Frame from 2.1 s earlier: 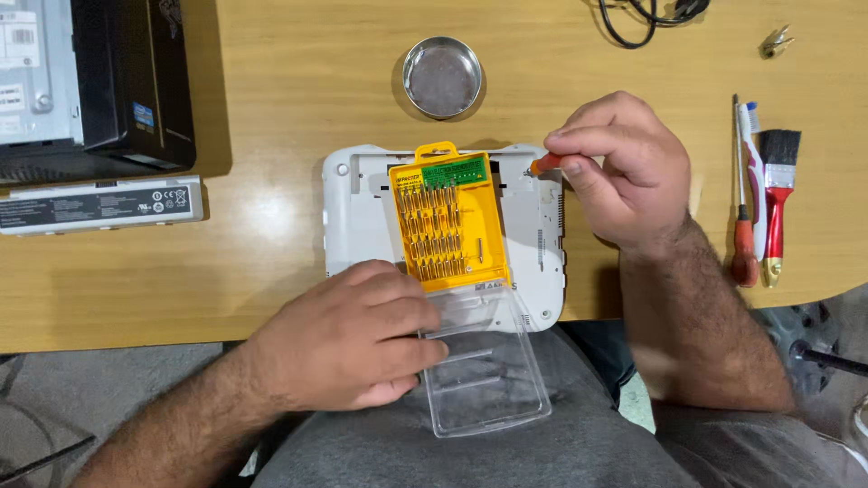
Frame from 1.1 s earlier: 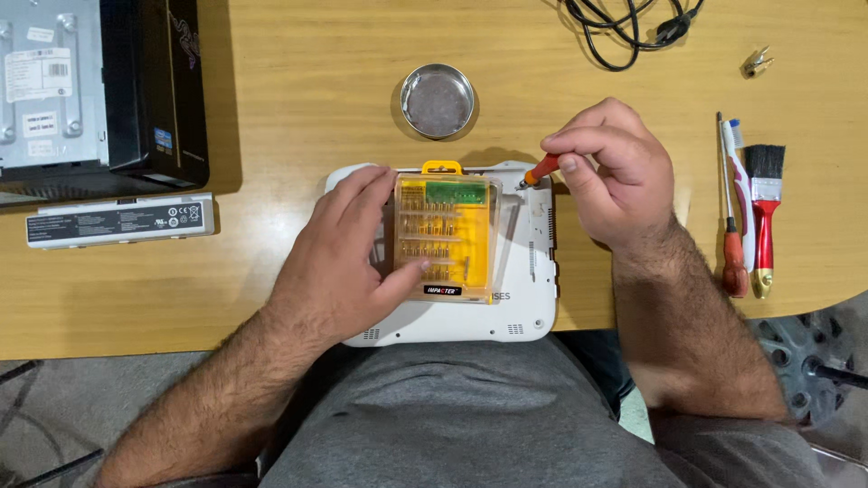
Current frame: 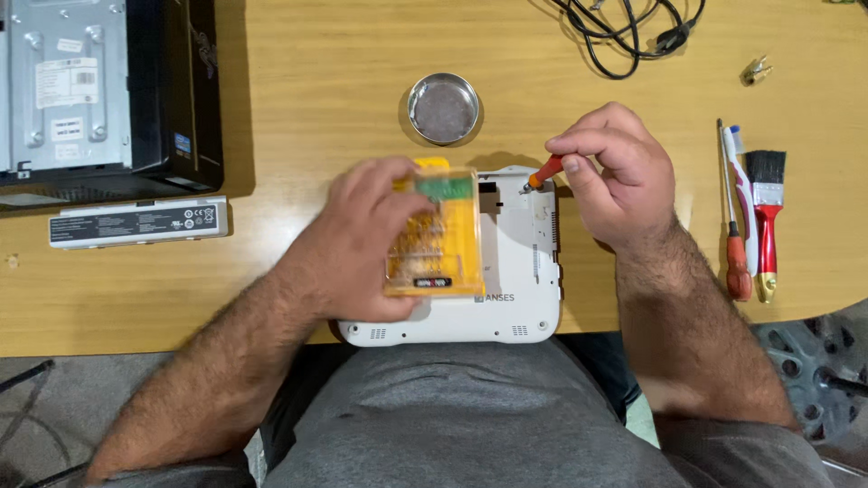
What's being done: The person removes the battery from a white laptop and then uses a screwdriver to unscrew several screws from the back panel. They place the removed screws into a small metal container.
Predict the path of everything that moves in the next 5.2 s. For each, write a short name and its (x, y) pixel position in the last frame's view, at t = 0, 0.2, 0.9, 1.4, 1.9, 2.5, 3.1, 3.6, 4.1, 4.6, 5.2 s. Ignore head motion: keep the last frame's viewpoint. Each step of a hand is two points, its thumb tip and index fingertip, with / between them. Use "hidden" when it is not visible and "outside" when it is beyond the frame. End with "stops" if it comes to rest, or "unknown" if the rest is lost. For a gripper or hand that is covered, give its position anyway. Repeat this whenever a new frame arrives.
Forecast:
yellow screwdriver bit case with clear lid: (433, 232) (387, 146) (340, 31) (265, 18) (259, 46) stops
left hand: (419, 305)/(430, 207) (381, 213)/(377, 107) (322, 106)/outside (325, 88)/(326, 64) (460, 208)/(477, 181) (550, 193)/(545, 173) (443, 158)/(443, 156) (429, 169)/(429, 170) (430, 180)/(434, 176) (435, 182)/(434, 179) (528, 188)/(546, 167)
right hand: (566, 151)/(553, 145) (566, 149)/(553, 144) (573, 147)/(556, 148) (550, 175)/(546, 164) (543, 179)/(546, 163) (547, 182)/(543, 161) (546, 187)/(548, 167) (552, 177)/(553, 168) (554, 169)/(551, 154) (549, 180)/(553, 155) (557, 169)/(555, 154)

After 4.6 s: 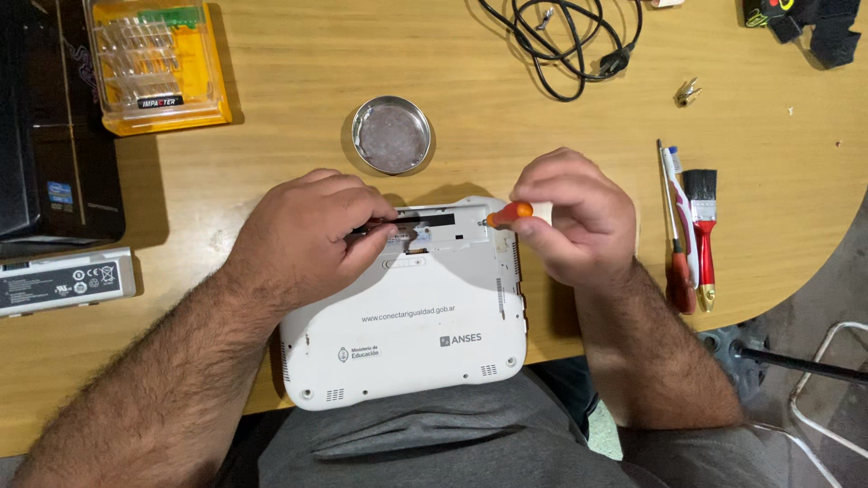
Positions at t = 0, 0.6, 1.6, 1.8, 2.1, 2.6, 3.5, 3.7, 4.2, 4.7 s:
left hand: (389, 222)/(388, 219) (492, 229)/(508, 205) (508, 223)/(495, 198) (510, 230)/(494, 196) (498, 217)/(489, 192) (502, 220)/(487, 199) (383, 195)/(377, 202) (393, 207)/(389, 206) (401, 221)/(397, 214) (403, 218)/(401, 216)
right hand: (514, 221)/(516, 195) (522, 211)/(519, 196) (522, 211)/(512, 206) (506, 231)/(503, 214) (518, 211)/(508, 204) (524, 210)/(507, 204) (502, 213)/(500, 191) (519, 208)/(521, 186) (512, 205)/(513, 189) (517, 211)/(504, 200)

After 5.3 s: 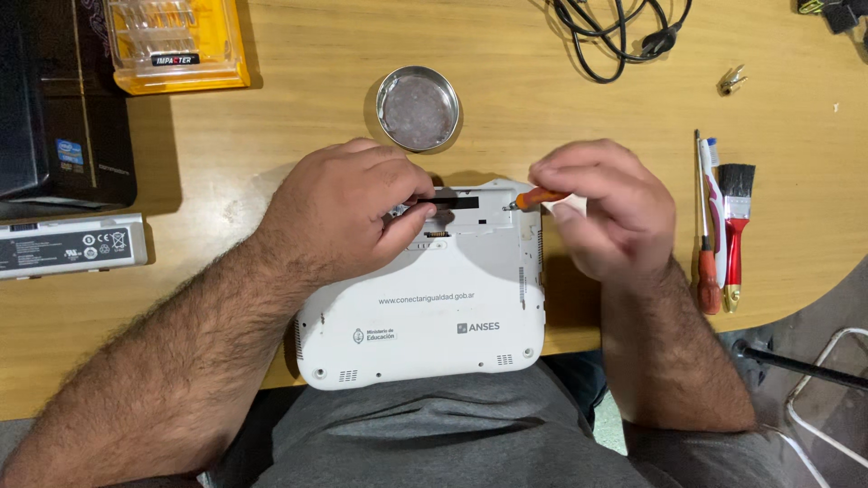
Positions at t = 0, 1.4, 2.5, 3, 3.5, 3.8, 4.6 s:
red and orange precision screwdriver: (537, 197) (541, 191) (544, 199) (550, 206) (542, 216) (545, 205) (521, 162)
left hand: (427, 200)/(425, 198) (427, 201)/(424, 199) (426, 200)/(421, 200) (449, 244)/(455, 196) (445, 218)/(443, 207) (396, 131)/(394, 136) (381, 177)/(390, 159)
right hand: (548, 202)/(541, 179) (544, 193)/(554, 157) (546, 194)/(557, 174) (581, 212)/(598, 193) (570, 224)/(590, 212) (564, 210)/(586, 196) (521, 167)/(548, 128)

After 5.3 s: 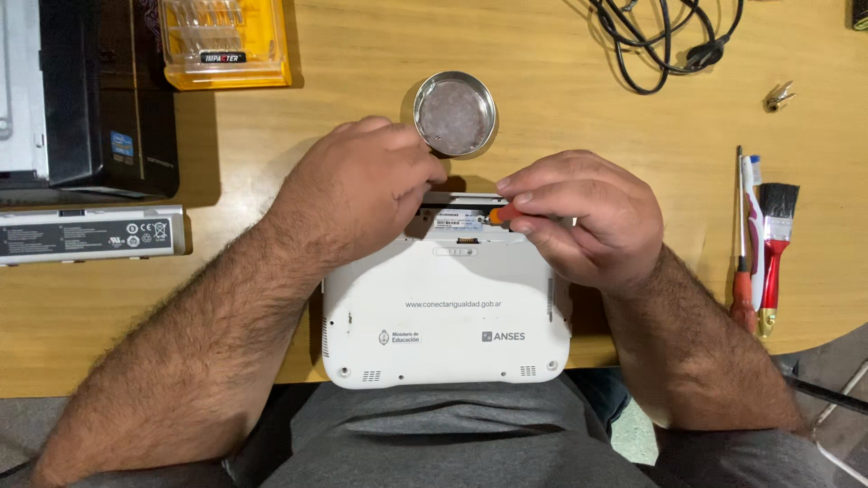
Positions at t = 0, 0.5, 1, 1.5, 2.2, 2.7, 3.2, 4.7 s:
left hand: (419, 175)/(438, 180) (420, 179)/(442, 178) (420, 188)/(442, 179) (424, 188)/(440, 182) (422, 189)/(437, 183) (428, 188)/(441, 182) (422, 187)/(441, 182) (418, 197)/(439, 191)
right hand: (507, 220)/(518, 201) (501, 218)/(514, 205) (508, 227)/(513, 204) (515, 222)/(518, 202) (518, 218)/(510, 205) (518, 233)/(520, 202) (514, 235)/(522, 206) (520, 208)/(521, 190)

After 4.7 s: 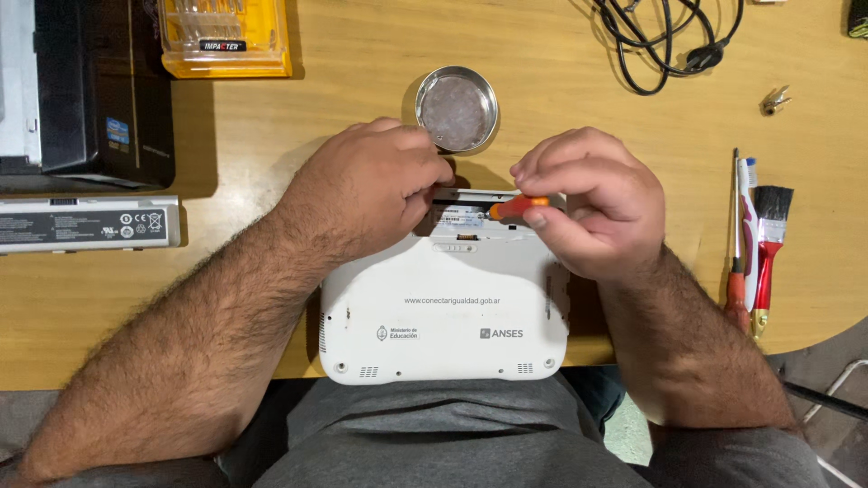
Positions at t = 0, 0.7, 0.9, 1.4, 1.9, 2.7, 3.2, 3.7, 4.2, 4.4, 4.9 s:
right hand: (524, 204)/(525, 187) (534, 192)/(517, 190) (513, 237)/(517, 208) (511, 244)/(519, 204) (512, 236)/(518, 210) (546, 201)/(517, 190) (516, 225)/(520, 204) (512, 215)/(515, 203) (525, 194)/(511, 179) (508, 216)/(508, 195) (515, 205)/(513, 175)

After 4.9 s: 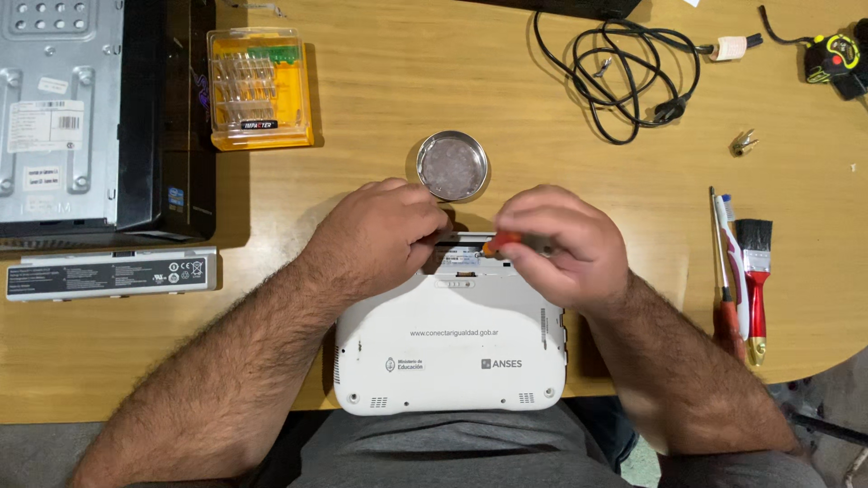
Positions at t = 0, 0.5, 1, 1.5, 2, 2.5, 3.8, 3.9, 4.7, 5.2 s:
red and orange precision screwdriver: (500, 241) (499, 245) (508, 235) (516, 232) (528, 218) (532, 205) (472, 234) (479, 225) (411, 258) (367, 243)
left hand: (436, 235)/(430, 233) (431, 235)/(428, 237) (449, 255)/(442, 245) (456, 256)/(446, 246) (438, 179)/(439, 175) (431, 211)/(434, 193) (391, 225)/(398, 218) (392, 229)/(401, 222) (355, 236)/(370, 231) (357, 240)/(362, 230)
right hand: (501, 247)/(496, 221) (506, 240)/(500, 225) (522, 235)/(525, 222) (532, 237)/(543, 221) (542, 218)/(553, 204) (550, 200)/(558, 184) (477, 236)/(481, 224) (485, 230)/(491, 207) (409, 273)/(410, 246) (369, 251)/(368, 229)

